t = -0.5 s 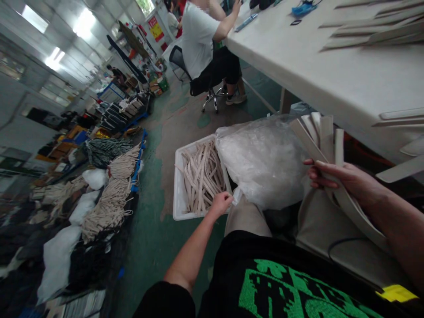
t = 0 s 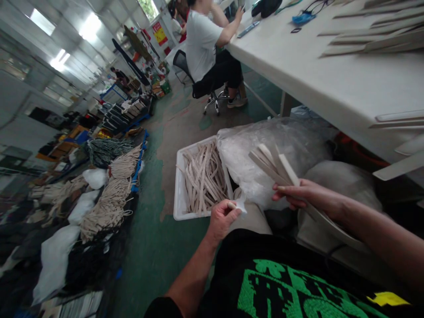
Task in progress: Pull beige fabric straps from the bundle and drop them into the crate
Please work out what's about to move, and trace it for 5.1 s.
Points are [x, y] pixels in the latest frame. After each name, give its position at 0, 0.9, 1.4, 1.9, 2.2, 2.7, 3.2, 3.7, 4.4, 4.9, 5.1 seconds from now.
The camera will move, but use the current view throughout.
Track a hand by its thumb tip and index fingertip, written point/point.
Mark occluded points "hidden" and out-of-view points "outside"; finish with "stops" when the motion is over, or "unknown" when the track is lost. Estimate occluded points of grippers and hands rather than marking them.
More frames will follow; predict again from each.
bundle of beige straps: [307, 173] [272, 176] [292, 161] [288, 161] [287, 160] [279, 170] [279, 180] [274, 183] [266, 186] stops
beige fabric strap: hidden hidden hidden hidden hidden hidden [261, 184] [255, 190] [257, 197] stops
clear plastic sleeve: [240, 207] [255, 193] [259, 192] [254, 197] [254, 198] [230, 184] [228, 183] [218, 178] [237, 183] [215, 184] [217, 187]
left hand: [240, 210]/[235, 215] [256, 197]/[247, 195] [246, 212]/[244, 215] [230, 221]/[230, 226] [232, 225]/[226, 229] [237, 186]/[237, 190] [238, 178]/[237, 188] [216, 172]/[220, 178] [230, 176]/[236, 180] [220, 180]/[225, 181] [227, 183]/[229, 185]

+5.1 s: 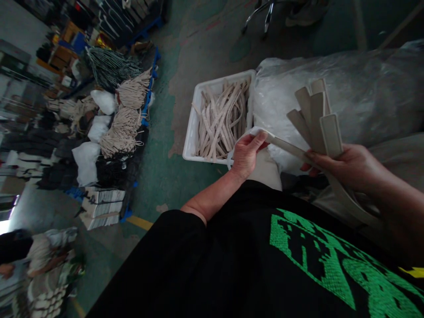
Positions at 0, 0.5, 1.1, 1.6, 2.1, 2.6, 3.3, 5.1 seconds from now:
bundle of beige straps: [325, 141] [318, 147] [305, 141] [306, 150] [310, 142] [313, 144] [310, 150] [370, 162]
beige fabric strap: [297, 152] [288, 153] [294, 153] [289, 156] [296, 155] [298, 155] [298, 161] [276, 159]
clear plastic sleeve: [246, 134] [236, 138] [258, 126] [258, 132] [273, 137] [275, 138] [278, 146] [266, 152]
left hand: [262, 131]/[264, 134] [274, 137]/[268, 143] [289, 144]/[280, 148] [283, 142]/[278, 146] [294, 145]/[288, 150] [292, 146]/[287, 150] [298, 150]/[289, 155] [235, 118]/[235, 114]
right hand: [296, 155]/[306, 165] [300, 164]/[313, 173] [299, 157]/[308, 166] [301, 160]/[300, 167] [303, 159]/[305, 169] [305, 162]/[312, 172] [306, 164]/[312, 170] [348, 176]/[350, 179]

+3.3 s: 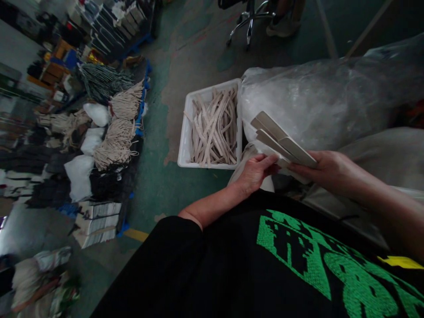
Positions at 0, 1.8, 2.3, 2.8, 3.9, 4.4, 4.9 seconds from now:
bundle of beige straps: [291, 152] [342, 161] [332, 136] [346, 128] hidden hidden [384, 112]
beige fabric strap: [282, 163] [263, 163] [299, 160] [295, 158] hidden hidden [294, 154]
clear plastic sleeve: [264, 150] [254, 156] hidden hidden hidden hidden hidden
left hand: [281, 153]/[274, 158] [223, 126]/[223, 122] [309, 151]/[311, 145] unknown
right hand: [289, 166]/[296, 171] [325, 175]/[329, 177] [307, 140]/[313, 151] [321, 131]/[317, 144] unknown

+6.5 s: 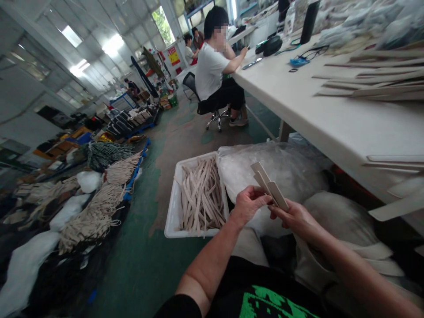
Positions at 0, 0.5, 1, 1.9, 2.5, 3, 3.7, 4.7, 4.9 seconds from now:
bundle of beige straps: [277, 199] [281, 201] [307, 190] [298, 191] [297, 191] [295, 194] [250, 210] [269, 200] [268, 198]
clear plastic sleeve: hidden hidden hidden hidden [240, 216] [239, 229] [228, 208] [248, 220] [247, 218]
left hand: [270, 197]/[263, 194] [276, 199]/[267, 199] [251, 226]/[245, 227] [248, 217]/[245, 219] [242, 222]/[238, 227] [240, 236]/[234, 235] [223, 207]/[217, 198] [222, 218]/[225, 215] unknown
right hand: [266, 206]/[269, 208] [273, 212]/[274, 215] [290, 191]/[295, 198] [283, 194]/[287, 198] [282, 195]/[287, 199] [279, 196]/[286, 202] [240, 225]/[237, 216] [255, 206]/[249, 214] [257, 206]/[248, 209]

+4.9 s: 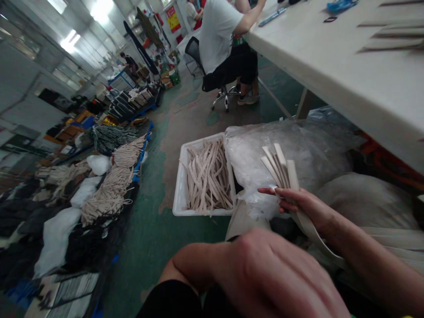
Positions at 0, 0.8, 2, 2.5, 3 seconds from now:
bundle of beige straps: [286, 181] [277, 182] [270, 187] [268, 187] [274, 189]
clear plastic sleeve: [260, 201] [266, 207] [258, 212] [258, 209] [235, 193]
right hand: [273, 189]/[261, 192] [262, 192]/[264, 199] [268, 202]/[269, 203] [263, 202]/[267, 203] [267, 195]/[265, 208]

